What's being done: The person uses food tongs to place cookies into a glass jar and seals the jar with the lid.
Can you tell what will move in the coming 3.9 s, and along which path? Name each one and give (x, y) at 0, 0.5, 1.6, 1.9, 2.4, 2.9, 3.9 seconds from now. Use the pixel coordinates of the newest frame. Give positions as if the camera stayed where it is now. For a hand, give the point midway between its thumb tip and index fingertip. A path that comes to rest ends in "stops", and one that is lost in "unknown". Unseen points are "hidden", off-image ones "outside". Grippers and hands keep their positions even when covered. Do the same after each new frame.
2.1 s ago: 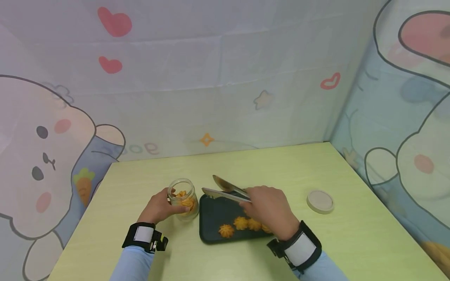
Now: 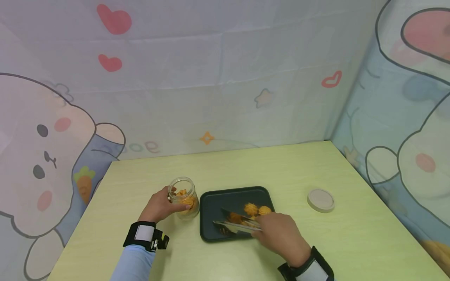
metal food tongs: (240, 223) (237, 223) (240, 213) (239, 208) (238, 201) (232, 190) (199, 175)
orange swirl cookie: (226, 229) (225, 224) (227, 214) (227, 209) (227, 202) (220, 190) (187, 177)
right hand: (259, 225) (257, 226) (259, 218) (259, 213) (257, 208) (254, 198) (224, 183)

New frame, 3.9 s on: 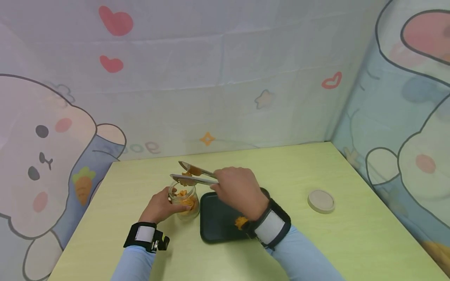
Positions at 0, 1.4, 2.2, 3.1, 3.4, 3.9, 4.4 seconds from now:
metal food tongs: (199, 176) (219, 176) (240, 185) (266, 201) (270, 206) (268, 208) (265, 207)
orange swirl cookie: (187, 177) (182, 193) stops
right hand: (224, 184) (240, 185) (258, 194) (278, 208) (281, 212) stops

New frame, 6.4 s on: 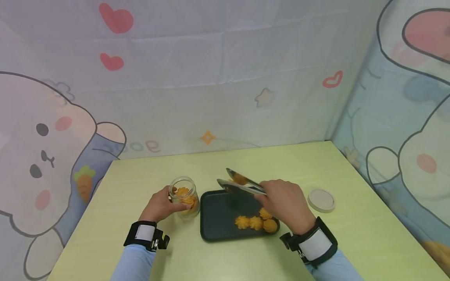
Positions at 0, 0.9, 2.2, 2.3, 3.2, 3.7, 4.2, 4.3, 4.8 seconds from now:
metal food tongs: (245, 183) (214, 175) (211, 177) (215, 176) (242, 186) (260, 196) (264, 209) (265, 210) (261, 218)
orange swirl cookie: (234, 184) (203, 178) (185, 190) stops
right hand: (264, 193) (237, 184) (235, 185) (238, 185) (261, 195) (275, 203) (279, 213) (280, 215) (276, 221)

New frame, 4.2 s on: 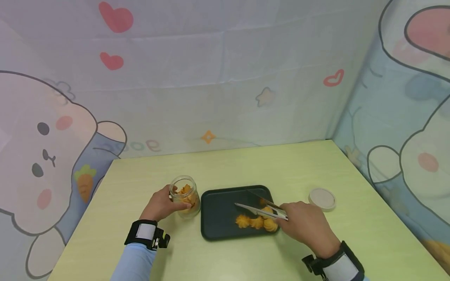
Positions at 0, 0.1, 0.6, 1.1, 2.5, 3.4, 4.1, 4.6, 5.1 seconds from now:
metal food tongs: (264, 208) (265, 209) (261, 217) (259, 219) (253, 210) (247, 197) (224, 178) (200, 174) (191, 180)
orange swirl cookie: (243, 221) (243, 221) (243, 221) (243, 221) (239, 210) (233, 201) (211, 180) (189, 175) (184, 189)
right hand: (280, 212) (280, 215) (277, 220) (274, 220) (269, 214) (265, 205) (247, 188) (227, 184) (218, 187)

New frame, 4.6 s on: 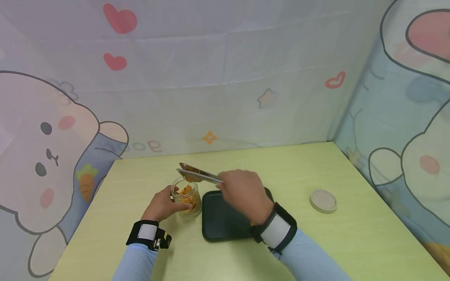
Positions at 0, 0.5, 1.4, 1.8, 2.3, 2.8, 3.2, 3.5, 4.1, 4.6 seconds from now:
metal food tongs: (202, 175) (193, 180) (226, 177) (239, 178) (256, 186) (271, 196) (279, 204) (282, 206) (281, 209) (274, 204)
orange swirl cookie: (191, 176) (185, 190) hidden hidden hidden hidden hidden hidden hidden hidden
orange swirl cookie: (267, 213) (267, 213) (267, 213) (267, 213) (267, 213) (267, 213) (267, 213) (267, 213) (267, 212) (262, 205)
right hand: (229, 185) (220, 188) (247, 187) (258, 190) (271, 196) (283, 205) (290, 210) (292, 213) (292, 215) (286, 211)

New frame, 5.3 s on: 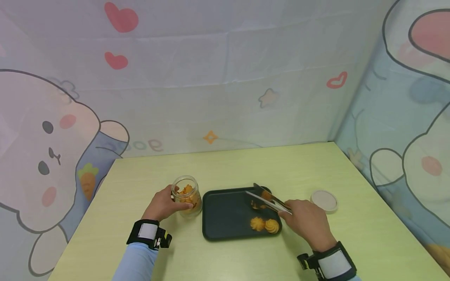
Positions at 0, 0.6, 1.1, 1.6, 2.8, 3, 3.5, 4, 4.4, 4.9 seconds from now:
metal food tongs: (273, 201) (268, 196) (260, 187) (245, 180) (201, 175) (197, 179) (204, 176) (215, 174) (226, 176) (237, 179)
orange swirl cookie: (259, 202) (255, 197) (246, 188) (234, 180) (189, 177) (187, 180) (186, 190) stops
right hand: (284, 208) (281, 204) (274, 197) (263, 189) (225, 184) (222, 185) (226, 185) (237, 184) (247, 187) (256, 191)

